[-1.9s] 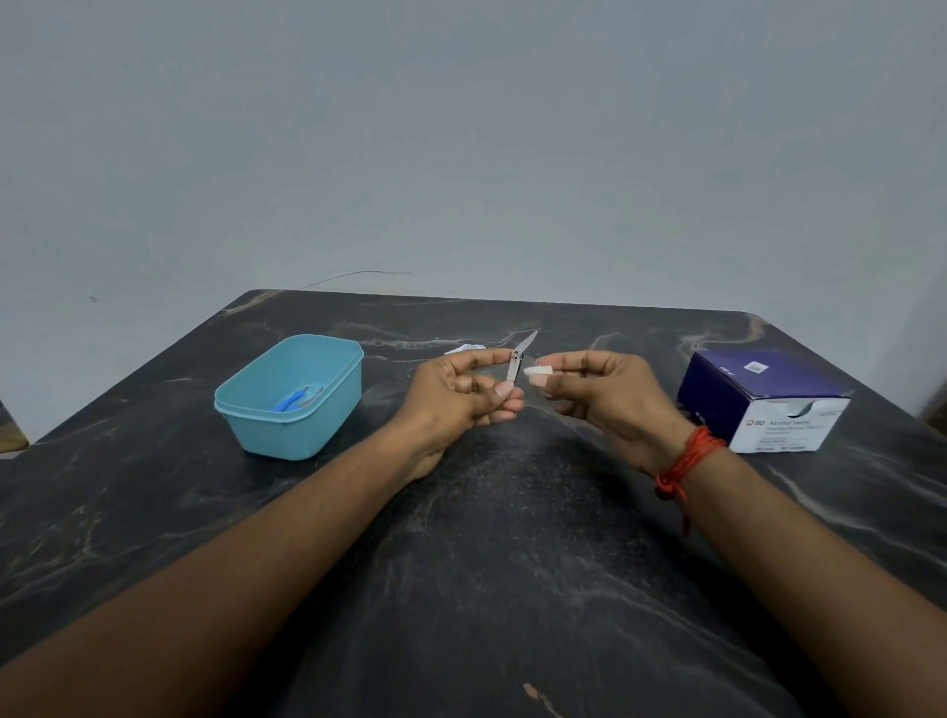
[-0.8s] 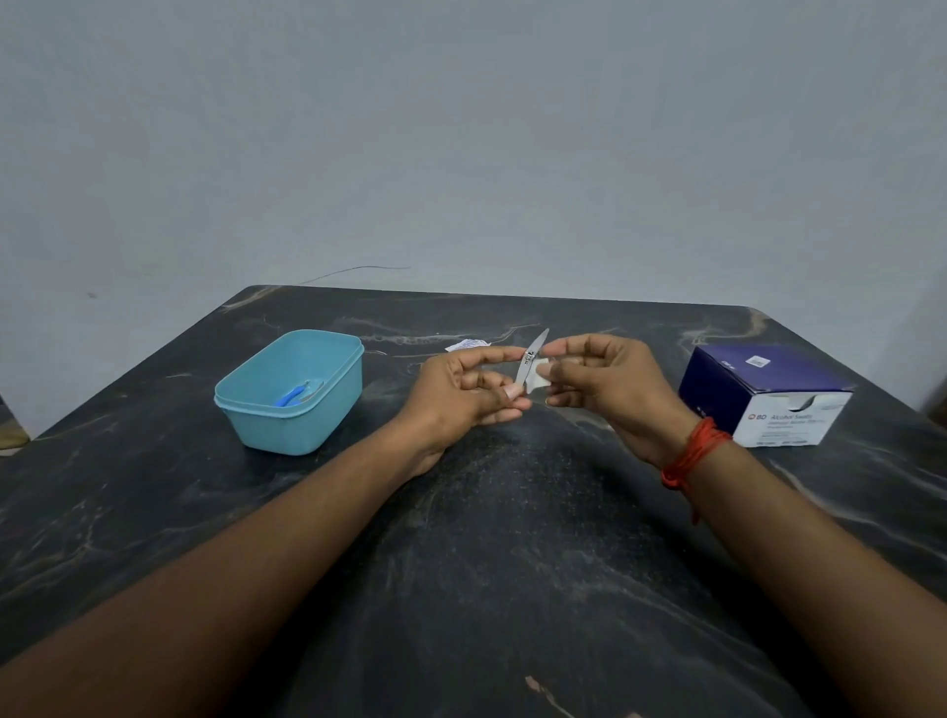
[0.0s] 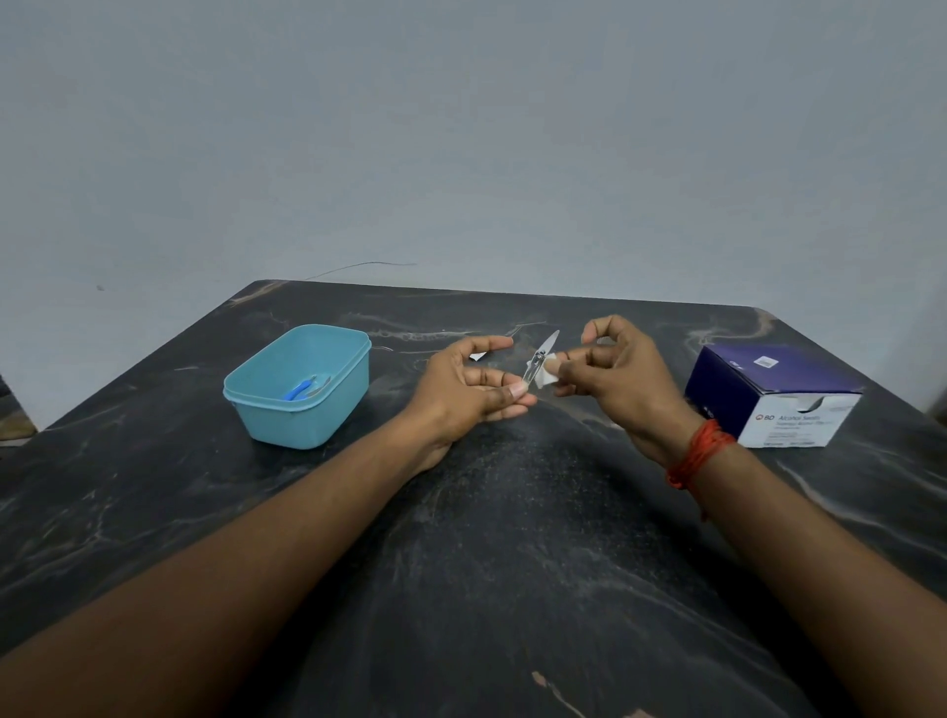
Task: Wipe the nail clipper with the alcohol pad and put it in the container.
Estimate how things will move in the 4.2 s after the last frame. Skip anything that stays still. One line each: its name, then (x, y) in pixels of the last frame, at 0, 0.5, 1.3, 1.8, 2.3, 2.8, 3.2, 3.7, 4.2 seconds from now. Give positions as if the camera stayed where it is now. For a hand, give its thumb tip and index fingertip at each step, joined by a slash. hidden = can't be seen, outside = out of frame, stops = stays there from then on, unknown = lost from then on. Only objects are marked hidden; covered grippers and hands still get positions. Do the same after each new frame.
metal nail clipper: (539, 361) (537, 359) (553, 359) (546, 366) (528, 340) (536, 343) (542, 346) stops
left hand: (526, 391)/(513, 346) (525, 389)/(512, 347) (532, 368)/(539, 348) (526, 388)/(531, 387) (513, 364)/(516, 369) (516, 370)/(521, 370) (520, 374)/(526, 375) stops
right hand: (553, 365)/(579, 339) (556, 366)/(584, 340) (564, 342)/(558, 362) (566, 327)/(556, 349) (557, 360)/(576, 329) stops

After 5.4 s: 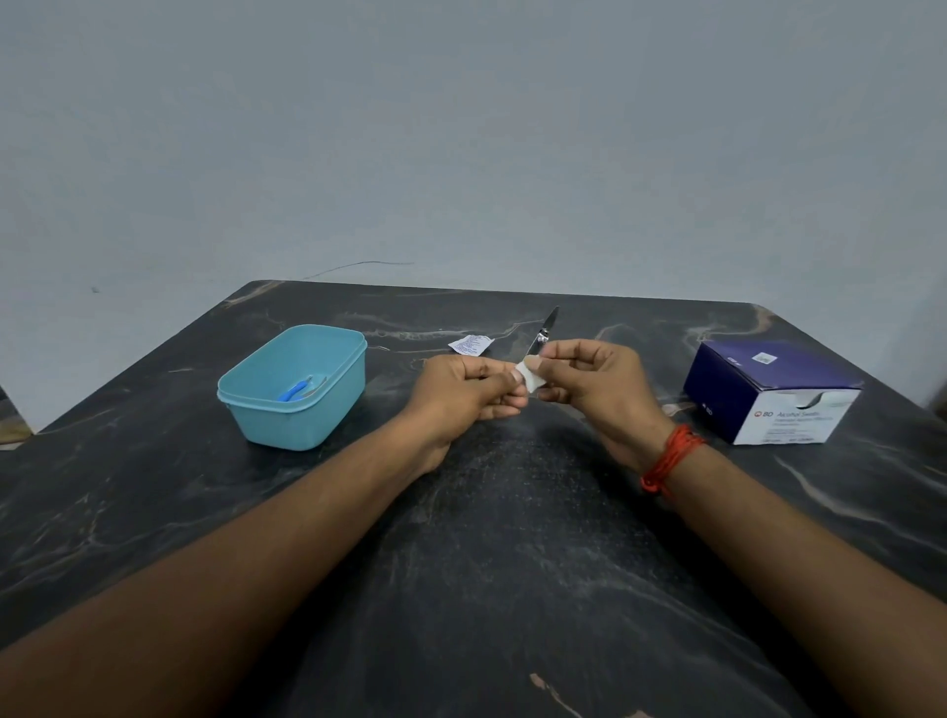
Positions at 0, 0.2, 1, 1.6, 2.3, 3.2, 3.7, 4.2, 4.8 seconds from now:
metal nail clipper: (539, 342) (546, 332) (544, 333) (546, 368) (539, 354) (528, 356) (534, 394) (530, 399) (521, 360)
white alcohol pad: (530, 375) (532, 354) (532, 357) (547, 343) (554, 344) (543, 352) (526, 368) (530, 378) (531, 383)
left hand: (517, 378)/(523, 381) (528, 378)/(527, 380) (529, 386)/(530, 387) (532, 392)/(534, 391) (545, 357)/(548, 333) (530, 372)/(523, 358) (524, 396)/(534, 384) (520, 397)/(520, 383) (518, 385)/(522, 367)
right hand: (533, 362)/(536, 360) (540, 342)/(538, 358) (539, 342)/(533, 352) (556, 328)/(554, 347) (558, 334)/(553, 344) (547, 342)/(547, 354) (531, 352)/(544, 351) (535, 362)/(533, 359) (532, 373)/(538, 376)

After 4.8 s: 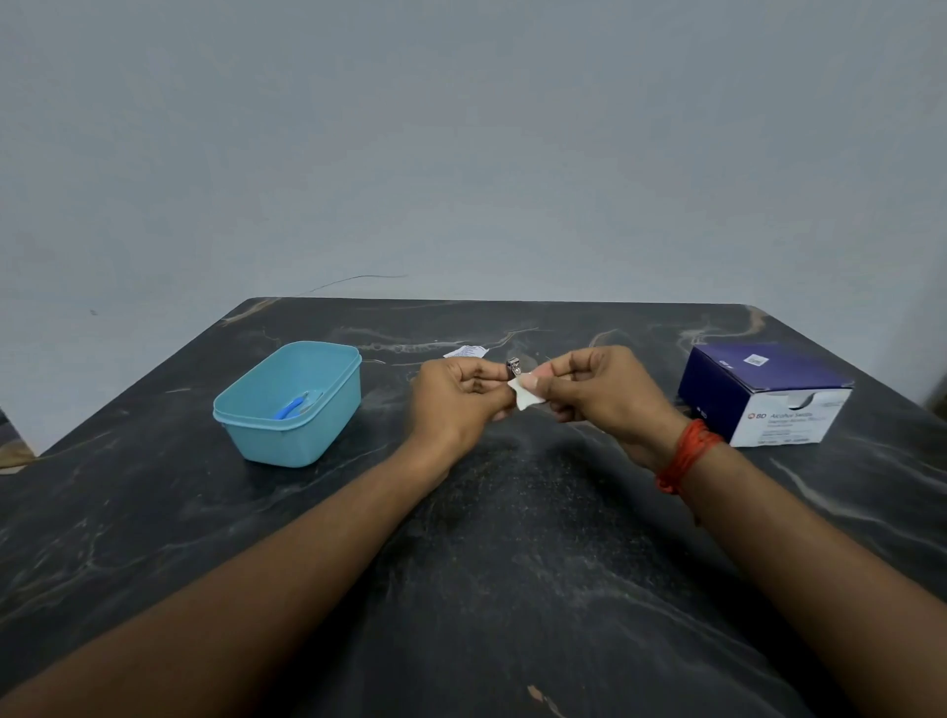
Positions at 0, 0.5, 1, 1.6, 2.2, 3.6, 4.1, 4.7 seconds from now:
metal nail clipper: (513, 370) (521, 387) (506, 373) (513, 381) (516, 390) (520, 372) (529, 372) (528, 405)
white alcohol pad: (524, 392) (549, 392) (543, 380) (535, 364) (520, 385) (534, 372) (539, 361) (528, 377)
left hand: (512, 395)/(515, 377) (523, 402)/(518, 384) (506, 378)/(515, 381) (510, 375)/(516, 379) (515, 391)/(527, 387) (513, 383)/(520, 366) (517, 375)/(533, 365) (521, 397)/(528, 394)
right hand: (524, 383)/(531, 385) (553, 383)/(550, 384) (539, 361)/(541, 357) (541, 349)/(542, 350) (524, 372)/(528, 376) (532, 361)/(519, 373) (545, 357)/(534, 365) (534, 369)/(537, 359)

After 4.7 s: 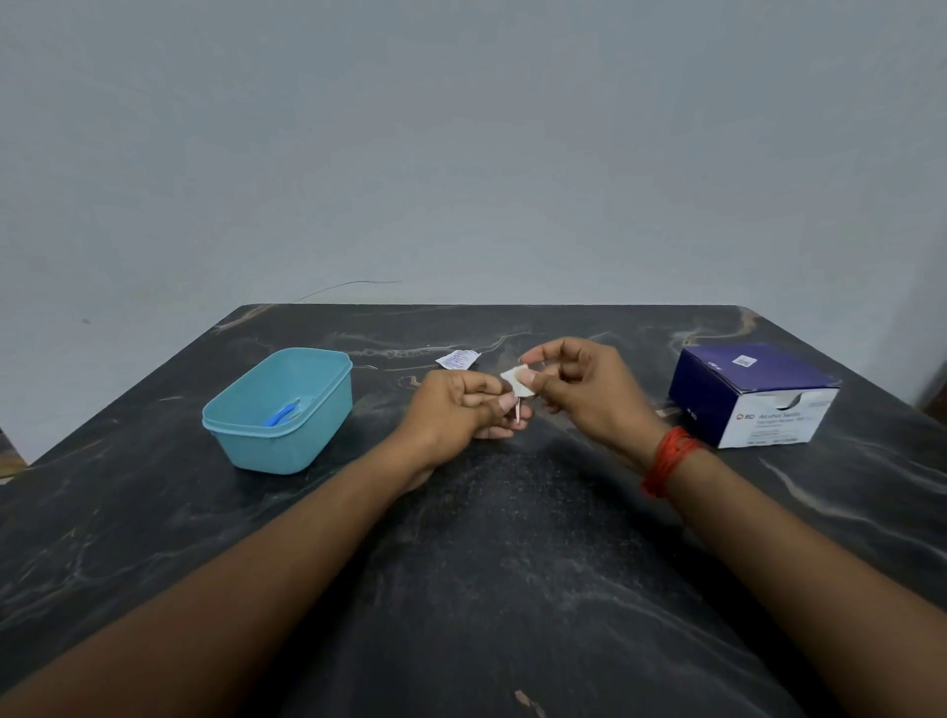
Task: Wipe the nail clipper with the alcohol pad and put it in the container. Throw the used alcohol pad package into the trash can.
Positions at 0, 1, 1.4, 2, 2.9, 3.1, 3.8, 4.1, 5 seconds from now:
metal nail clipper: (518, 409) (469, 350) (298, 357) hidden hidden hidden hidden hidden hidden
white alcohol pad: (518, 380) (535, 378) (537, 380) (536, 376) (540, 369) (536, 368) (531, 388) (527, 394) hidden
torn alcohol pad wrapper: (457, 360) (457, 360) (457, 360) (457, 360) (469, 356) (502, 365) (533, 389) (526, 385) (529, 393)
left hand: (511, 401)/(517, 397) (470, 360)/(462, 353) (286, 362)/(278, 355) (459, 327)/(436, 332) (483, 356)/(452, 361) (503, 378)/(494, 381) (527, 387)/(520, 384) (522, 389)/(513, 384) (513, 394)/(516, 381)
right hand: (524, 372)/(527, 362) (540, 373)/(535, 378) (543, 375)/(540, 383) (541, 375)/(538, 374) (545, 369)/(545, 368) (547, 366)/(548, 369) (533, 391)/(549, 363) (536, 391)/(541, 381) (556, 388)/(536, 387)

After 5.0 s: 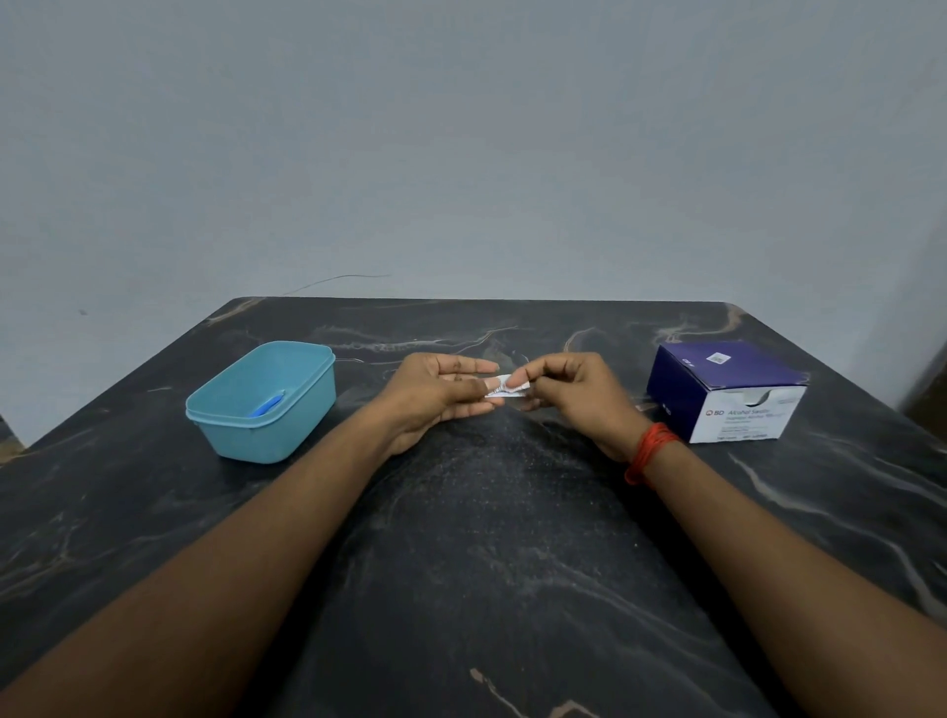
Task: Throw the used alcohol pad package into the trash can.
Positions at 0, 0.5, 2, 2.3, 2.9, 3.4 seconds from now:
torn alcohol pad wrapper: (507, 388) (505, 379) (508, 390) (511, 400) outside outside
left hand: (490, 389)/(495, 376) (493, 387)/(493, 380) (501, 394)/(494, 380) (504, 405)/(504, 391) outside outside
right hand: (534, 383)/(513, 382) (519, 380)/(516, 369) (514, 395)/(511, 381) (517, 404)/(514, 394) outside outside

